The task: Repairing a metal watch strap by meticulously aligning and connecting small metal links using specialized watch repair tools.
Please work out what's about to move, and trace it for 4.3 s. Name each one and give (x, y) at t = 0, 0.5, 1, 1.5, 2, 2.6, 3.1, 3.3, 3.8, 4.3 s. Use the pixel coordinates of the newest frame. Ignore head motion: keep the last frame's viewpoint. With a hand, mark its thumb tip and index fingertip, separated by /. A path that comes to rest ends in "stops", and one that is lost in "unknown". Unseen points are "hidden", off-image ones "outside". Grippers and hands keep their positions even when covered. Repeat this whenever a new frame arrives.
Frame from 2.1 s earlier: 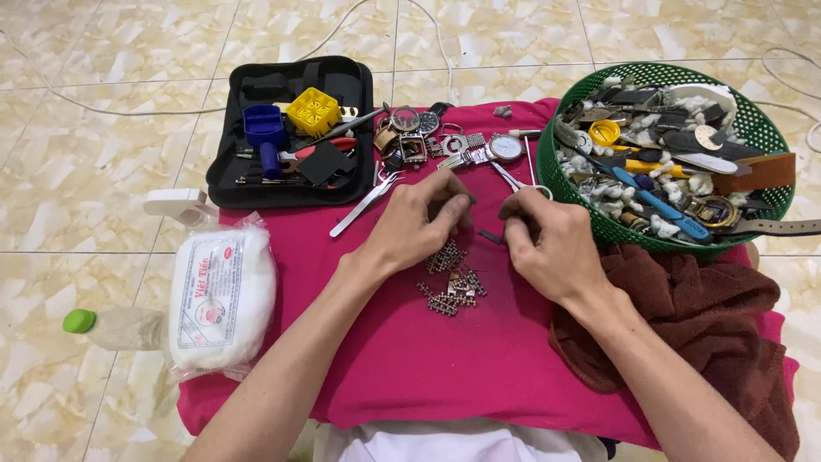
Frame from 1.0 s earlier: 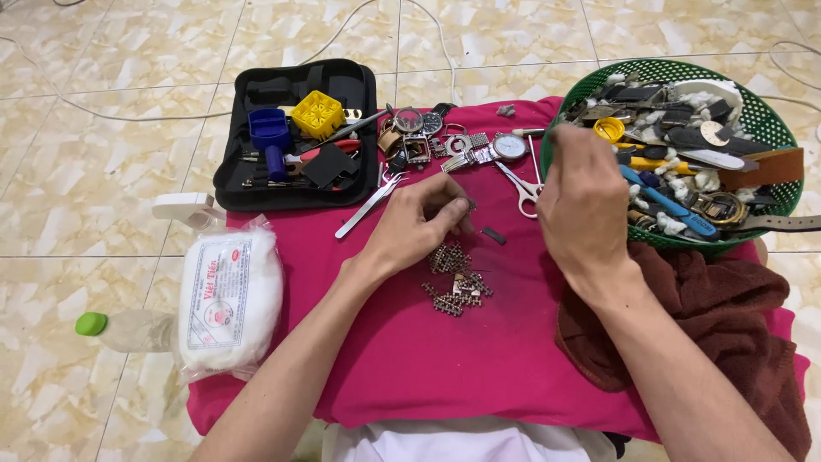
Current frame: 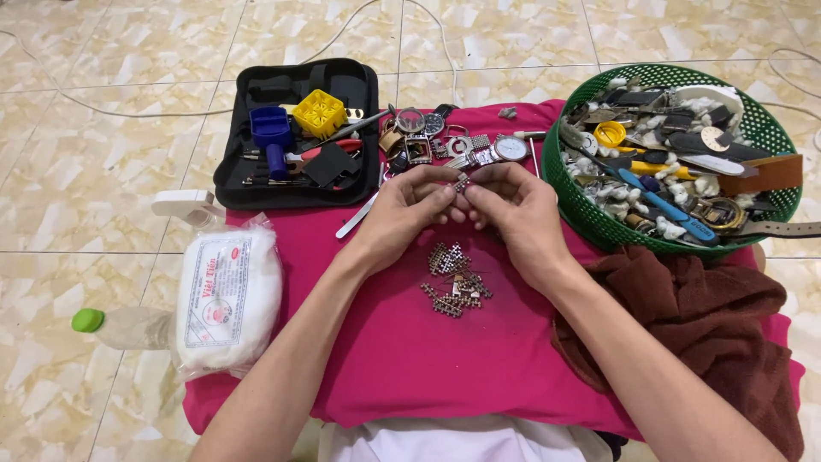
left hand: (450, 191)/(461, 172) (450, 194)/(464, 174) (451, 201)/(467, 179) (451, 199)/(467, 176) (457, 198)/(472, 170) (462, 211)/(470, 176) stops
right hand: (469, 194)/(471, 178) (477, 183)/(477, 188) (474, 192)/(475, 203) (479, 189)/(481, 201) (482, 182)/(477, 194) (471, 183)/(469, 200) (471, 193)/(472, 209) stops

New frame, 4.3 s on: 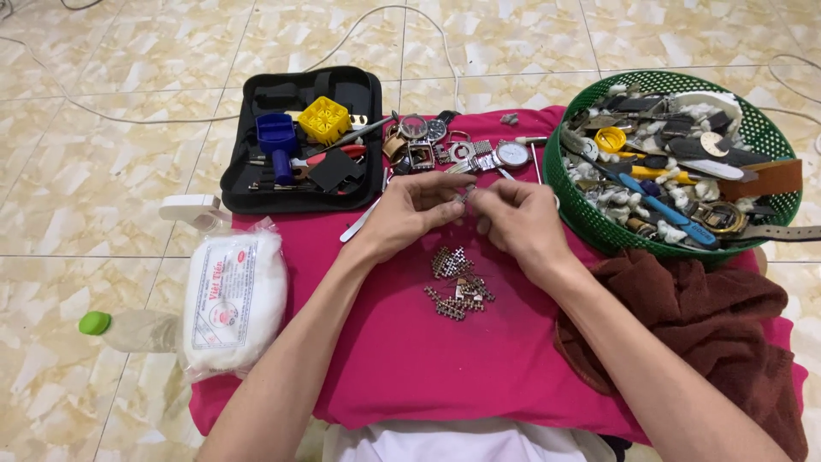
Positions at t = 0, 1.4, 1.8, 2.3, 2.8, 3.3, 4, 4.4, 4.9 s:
right hand: (473, 198)/(472, 213) (474, 195)/(473, 210) (478, 196)/(475, 208) (465, 200)/(469, 217) (471, 196)/(471, 212) (479, 191)/(479, 207) (479, 188)/(478, 180) (474, 202)/(472, 196) (475, 197)/(467, 193)

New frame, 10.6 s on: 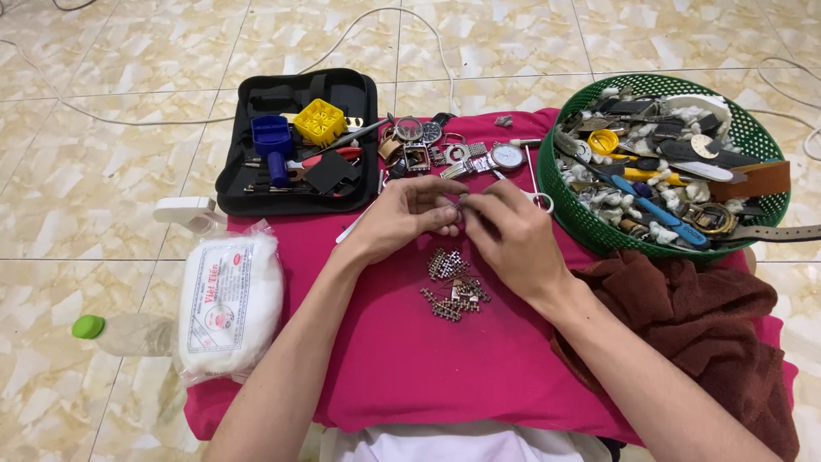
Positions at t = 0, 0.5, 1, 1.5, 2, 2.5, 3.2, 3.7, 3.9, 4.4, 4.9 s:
left hand: (451, 214)/(463, 187) (453, 212)/(465, 185) (452, 212)/(464, 185) (451, 212)/(463, 185) (455, 212)/(469, 190) (449, 197)/(459, 174) stops
right hand: (467, 209)/(462, 201) (475, 202)/(468, 195) (477, 206)/(469, 199) (466, 214)/(461, 206) (488, 200)/(479, 189) (477, 203)/(468, 194) (470, 203)/(473, 197) (473, 205)/(468, 216) (475, 206)/(467, 215) (475, 207)/(467, 217) (481, 203)/(469, 213)

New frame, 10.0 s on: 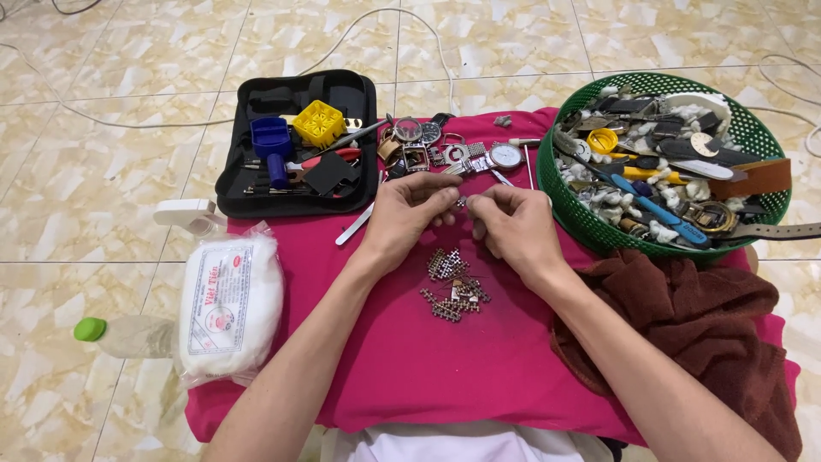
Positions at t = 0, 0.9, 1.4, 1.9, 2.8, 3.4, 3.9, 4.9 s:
right hand: (476, 206)/(469, 220) (476, 197)/(474, 214) (467, 203)/(470, 218) (473, 195)/(469, 199) (464, 200)/(468, 215) (459, 203)/(466, 219) (465, 201)/(468, 217) (473, 196)/(470, 210)

